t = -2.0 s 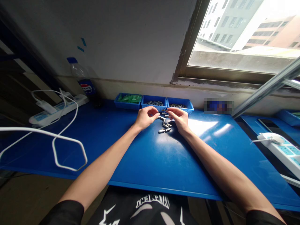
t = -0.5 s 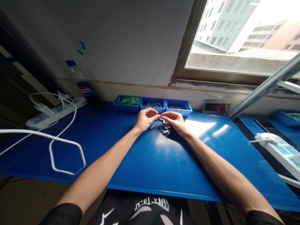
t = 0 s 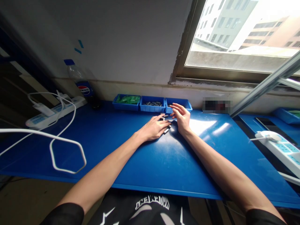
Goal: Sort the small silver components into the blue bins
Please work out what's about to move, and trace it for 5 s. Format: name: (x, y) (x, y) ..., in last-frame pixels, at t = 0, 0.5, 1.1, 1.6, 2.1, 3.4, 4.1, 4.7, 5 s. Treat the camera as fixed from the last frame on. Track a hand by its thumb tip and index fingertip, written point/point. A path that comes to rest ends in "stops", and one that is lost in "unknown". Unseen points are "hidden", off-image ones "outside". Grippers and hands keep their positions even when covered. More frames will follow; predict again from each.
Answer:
left hand: (166, 128)/(172, 126) (166, 127)/(165, 127) (164, 128)/(165, 127) (162, 125)/(167, 124) (165, 119)/(164, 115) (158, 124)/(158, 125) (160, 118)/(157, 116) (164, 124)/(164, 124) (166, 131)/(169, 131)
right hand: (173, 109)/(173, 105) (173, 110)/(172, 107) (173, 110)/(171, 108) (173, 110)/(170, 108) (172, 111)/(169, 109) (168, 111)/(167, 108) (162, 116)/(161, 115) (174, 109)/(171, 105) (175, 110)/(171, 108)

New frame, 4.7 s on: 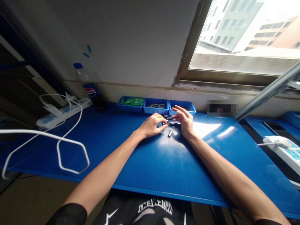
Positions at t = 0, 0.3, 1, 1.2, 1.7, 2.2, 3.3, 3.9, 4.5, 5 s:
small silver cylinder: (170, 134) (168, 131) (160, 130) (160, 130) (160, 130) (160, 130) (160, 130) (160, 130) (161, 123) (162, 120)
small silver cylinder: (161, 131) (161, 131) (161, 131) (161, 131) (161, 131) hidden (157, 114) hidden hidden hidden
small silver cylinder: hidden hidden (163, 117) (164, 117) (159, 110) hidden hidden hidden hidden hidden
left hand: (167, 126)/(167, 126) (170, 134)/(173, 134) (165, 117)/(162, 115) (165, 117)/(163, 117) (161, 113)/(158, 109) (158, 127)/(158, 125) (161, 112)/(157, 114) (163, 119)/(163, 119) (163, 124)/(165, 124) (168, 124)/(163, 124)
right hand: (177, 112)/(175, 107) (178, 112)/(175, 110) (165, 120)/(164, 116) (165, 120)/(164, 118) (166, 118)/(165, 117) (170, 114)/(169, 115) (168, 115)/(166, 117) stops

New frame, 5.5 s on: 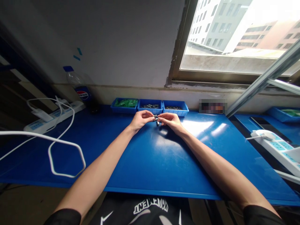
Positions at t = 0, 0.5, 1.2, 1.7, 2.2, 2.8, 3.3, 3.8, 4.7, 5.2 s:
small silver cylinder: (155, 116) (153, 107) hidden hidden hidden hidden hidden hidden hidden hidden
small silver cylinder: hidden (155, 119) (155, 120) (154, 118) (154, 118) (153, 105) hidden hidden hidden hidden
left hand: (156, 119)/(153, 116) (154, 112)/(152, 106) (154, 122)/(157, 121) (154, 121)/(157, 119) (157, 114)/(156, 116) (156, 110)/(153, 104) (161, 125)/(166, 121) (158, 121)/(158, 119) (159, 118)/(157, 116) (157, 112)/(155, 111)
right hand: (159, 119)/(157, 117) (160, 117)/(158, 118) (165, 115)/(164, 116) (165, 115)/(163, 116) (164, 115)/(162, 117) (163, 115)/(162, 117) (172, 112)/(169, 113) (171, 112)/(169, 114) (167, 113)/(164, 115) (166, 113)/(164, 116)

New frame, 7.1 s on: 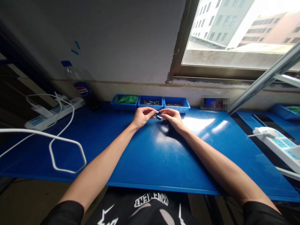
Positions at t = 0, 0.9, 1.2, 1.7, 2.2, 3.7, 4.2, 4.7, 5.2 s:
small silver cylinder: (159, 117) (159, 117) (159, 117) (159, 117) (159, 117) (157, 114) (156, 113) (153, 102) hidden
small silver cylinder: hidden hidden (151, 115) (155, 115) (154, 106) hidden hidden hidden hidden
left hand: (159, 112)/(157, 112) (152, 116)/(154, 115) (151, 115)/(154, 115) (158, 111)/(155, 117) (157, 109)/(156, 106) (158, 114)/(160, 114) (158, 109)/(156, 114) (155, 105)/(152, 101) (154, 111)/(153, 114)
right hand: (162, 115)/(159, 113) (163, 114)/(161, 113) (163, 114)/(161, 113) (163, 115)/(161, 114) (163, 115)/(161, 114) (168, 113)/(165, 112) stops

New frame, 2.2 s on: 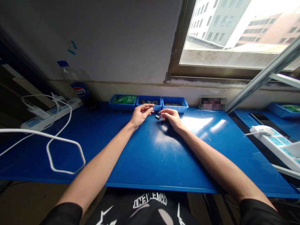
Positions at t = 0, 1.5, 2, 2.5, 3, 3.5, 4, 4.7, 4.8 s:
small silver cylinder: (157, 117) (156, 114) (154, 113) (151, 102) hidden hidden hidden hidden hidden
left hand: (155, 109)/(154, 106) (157, 114)/(158, 114) (156, 109)/(154, 114) (154, 104)/(150, 101) (153, 111)/(151, 114) (151, 116)/(148, 119) (152, 117)/(149, 120) (153, 118)/(150, 121) (151, 114)/(152, 113)
right hand: (162, 115)/(159, 114) (166, 112)/(163, 112) (165, 112)/(163, 112) (165, 113)/(162, 113) (164, 112)/(162, 113) (162, 112)/(166, 119) (159, 115)/(161, 121) (158, 119)/(157, 120) (159, 118)/(158, 119)

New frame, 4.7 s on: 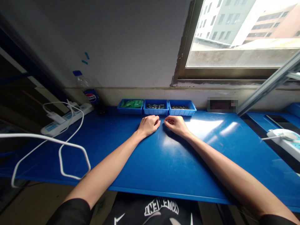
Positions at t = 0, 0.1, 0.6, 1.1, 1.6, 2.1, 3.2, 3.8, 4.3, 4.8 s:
blue bin of small dark metal parts: (182, 108) (182, 108) (182, 108) (182, 108) (182, 108) (182, 108) (182, 108) (182, 110) (183, 110) (155, 111)
left hand: (160, 122)/(158, 124) (158, 118)/(159, 116) (151, 112)/(155, 112) (154, 120)/(154, 121) (162, 125)/(160, 121) (164, 127)/(164, 117) (169, 131)/(168, 120) (170, 136)/(172, 125) (162, 130)/(157, 118) (162, 117)/(146, 99)
right hand: (166, 123)/(164, 123) (166, 122)/(165, 122) (169, 116)/(168, 118) (168, 118)/(169, 117) (167, 118)/(170, 118) (168, 120)/(168, 120) (163, 104)/(168, 103) (178, 115)/(181, 114) (176, 116)/(178, 115) (156, 117)/(159, 118)

